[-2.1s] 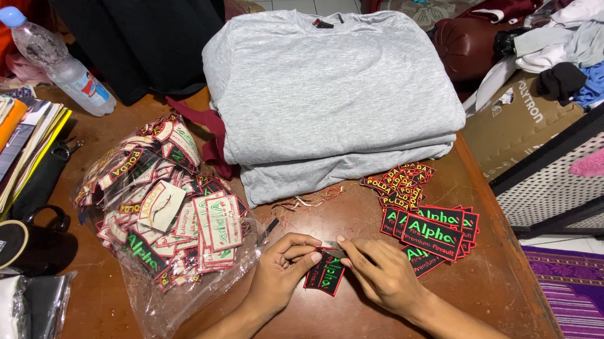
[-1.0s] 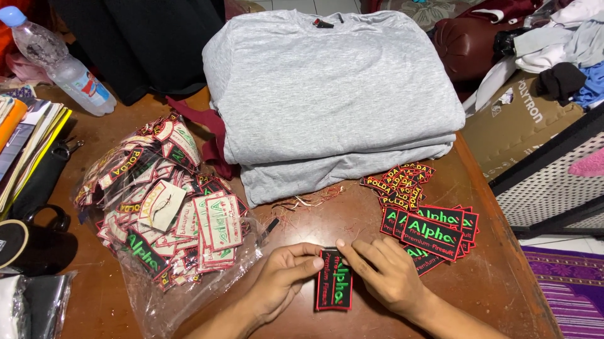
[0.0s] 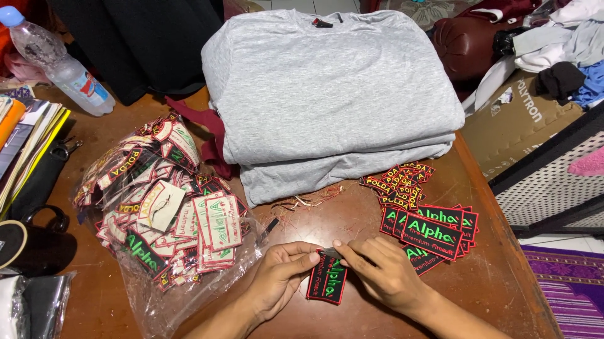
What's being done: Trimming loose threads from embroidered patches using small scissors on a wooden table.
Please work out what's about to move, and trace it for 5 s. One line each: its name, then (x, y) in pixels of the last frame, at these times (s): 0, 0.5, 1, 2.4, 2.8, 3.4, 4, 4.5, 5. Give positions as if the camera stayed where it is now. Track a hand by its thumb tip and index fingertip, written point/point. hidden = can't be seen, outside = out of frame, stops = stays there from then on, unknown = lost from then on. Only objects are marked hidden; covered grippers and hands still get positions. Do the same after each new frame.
black Alpha patch with red border: (327, 277) (327, 278) (326, 279) (327, 277) (327, 278) (328, 278) (328, 276) (327, 271) (319, 259)
small yellow-handled thread snips: (337, 254) (337, 255) (336, 257) (335, 256) (336, 257) (335, 257) (335, 256) (365, 226) (356, 269)
left hand: (319, 258)/(324, 252) (321, 261)/(325, 254) (321, 260)/(325, 253) (321, 263)/(324, 254) (321, 263)/(326, 254) (321, 263)/(323, 253) (321, 264)/(325, 254) (317, 254)/(316, 247) (308, 244)/(311, 225)
right hand: (346, 262)/(337, 244) (346, 261)/(336, 245) (342, 266)/(335, 244) (340, 265)/(333, 246) (339, 265)/(333, 245) (342, 265)/(333, 245) (341, 266)/(334, 246) (368, 237)/(368, 205) (332, 274)/(338, 277)

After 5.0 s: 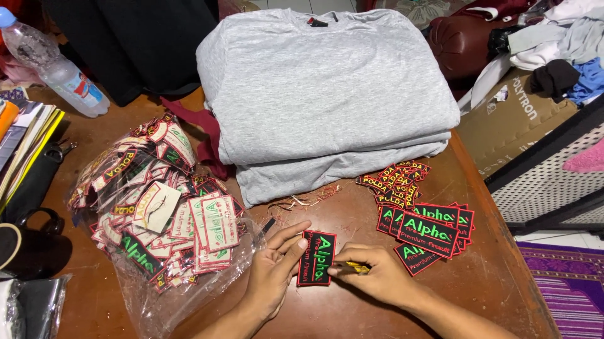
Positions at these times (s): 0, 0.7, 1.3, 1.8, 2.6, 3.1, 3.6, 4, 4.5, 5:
black Alpha patch with red border: (316, 258) (322, 250) (325, 248) (328, 251) (333, 243) (337, 237) (330, 247) (336, 239) (333, 256) (334, 308)
small yellow-handled thread snips: (353, 267) (362, 254) (361, 252) (364, 250) (368, 243) (371, 236) (368, 245) (375, 231) (369, 239) (358, 275)
left hand: (305, 244)/(308, 224) (310, 248)/(307, 250) (313, 250)/(310, 249) (294, 235)/(306, 244) (301, 242)/(303, 247) (300, 240)/(301, 246) (304, 242)/(305, 249) (311, 247)/(311, 256) (301, 243)/(313, 250) (342, 302)/(329, 303)
right hand: (329, 273)/(335, 276) (337, 255)/(345, 273) (337, 257)/(329, 256) (342, 256)/(341, 264) (346, 246)/(350, 257) (350, 241)/(358, 257) (346, 247)/(352, 260) (354, 232)/(363, 251) (348, 246)/(364, 259) (338, 286)/(342, 290)

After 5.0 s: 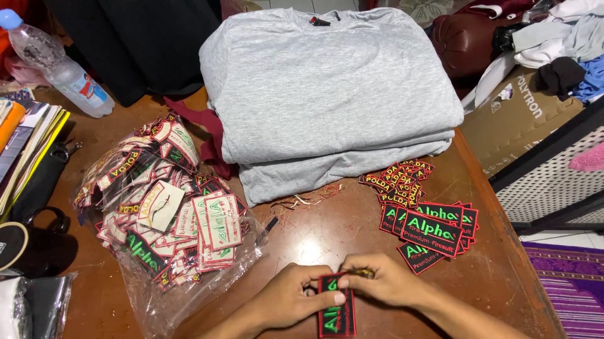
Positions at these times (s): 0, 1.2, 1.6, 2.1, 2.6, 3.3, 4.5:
black Alpha patch with red border: (335, 305) (315, 270) (318, 278) (311, 259) (314, 265) (316, 271) (321, 265)
small yellow-handled thread snips: (360, 273) (362, 250) (367, 248) (356, 235) (344, 247) (340, 259) (340, 247)
left hand: (344, 299)/(331, 301) (322, 257)/(319, 259) (329, 268)/(325, 270) (314, 245)/(322, 250) (319, 253)/(324, 260) (322, 260)/(327, 264) (321, 262)/(327, 247)
right hand: (339, 283)/(343, 287) (342, 255)/(344, 260) (348, 247)/(349, 255) (353, 244)/(347, 226) (348, 254)/(337, 236) (344, 263)/(335, 253) (340, 261)/(343, 234)

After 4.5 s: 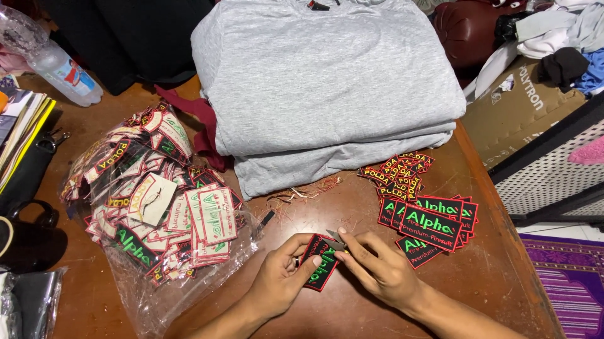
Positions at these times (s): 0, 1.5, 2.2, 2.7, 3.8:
left hand: (320, 259)/(326, 244) (317, 249)/(321, 247) (316, 250)/(314, 244) (315, 246)/(315, 238) (317, 249)/(320, 247)
right hand: (339, 258)/(343, 231) (337, 258)/(339, 231) (341, 262)/(336, 240) (350, 244)/(341, 227) (354, 247)/(341, 234)

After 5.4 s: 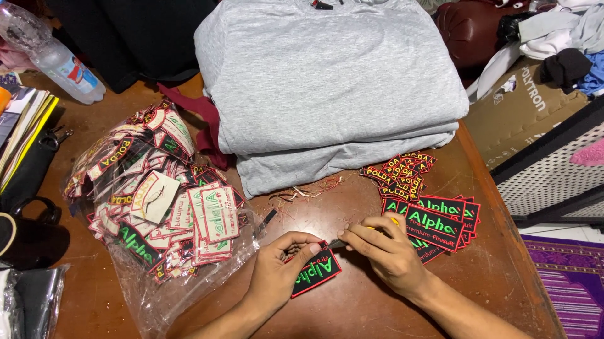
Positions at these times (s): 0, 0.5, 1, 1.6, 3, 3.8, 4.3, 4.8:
black Alpha patch with red border: (312, 269) (312, 269) (312, 269) (312, 269) (321, 243) (329, 245) (331, 243) (335, 239)
small yellow-handled thread snips: (343, 242) (345, 241) (343, 242) (344, 242) (365, 245) (370, 234) (370, 233) (335, 241)
left hand: (318, 246)/(321, 245) (317, 246)/(320, 244) (317, 246)/(320, 243) (318, 247)/(320, 245) (299, 234)/(297, 224) (302, 239)/(308, 226) (304, 245)/(310, 225) (311, 240)/(318, 233)
right hand: (356, 246)/(344, 234) (359, 244)/(345, 233) (353, 245)/(342, 232) (355, 246)/(343, 235) (344, 254)/(348, 242) (351, 234)/(366, 244) (352, 233)/(361, 241) (342, 250)/(339, 230)

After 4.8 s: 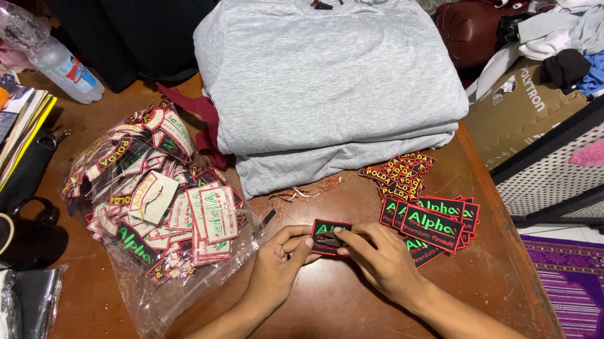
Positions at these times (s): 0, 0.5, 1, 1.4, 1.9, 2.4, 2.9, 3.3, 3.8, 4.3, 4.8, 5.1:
black Alpha patch with red border: (335, 239) (338, 238) (338, 239) (332, 228) (322, 238) (314, 250) stops
small yellow-handled thread snips: (335, 241) (336, 241) (336, 240) (391, 207) (371, 235) (379, 226) (350, 238) (348, 242) stops
left hand: (310, 241)/(318, 234) (314, 245)/(318, 236) (316, 246)/(320, 237) (304, 236)/(306, 227) (299, 237)/(305, 224) (311, 240)/(309, 239) stops
right hand: (341, 250)/(338, 231) (341, 250)/(339, 230) (341, 250)/(339, 231) (385, 214)/(374, 208) (350, 238)/(355, 248) (362, 226)/(358, 234) (355, 244)/(340, 224) (354, 246)/(343, 233) (353, 248)/(341, 238) stops

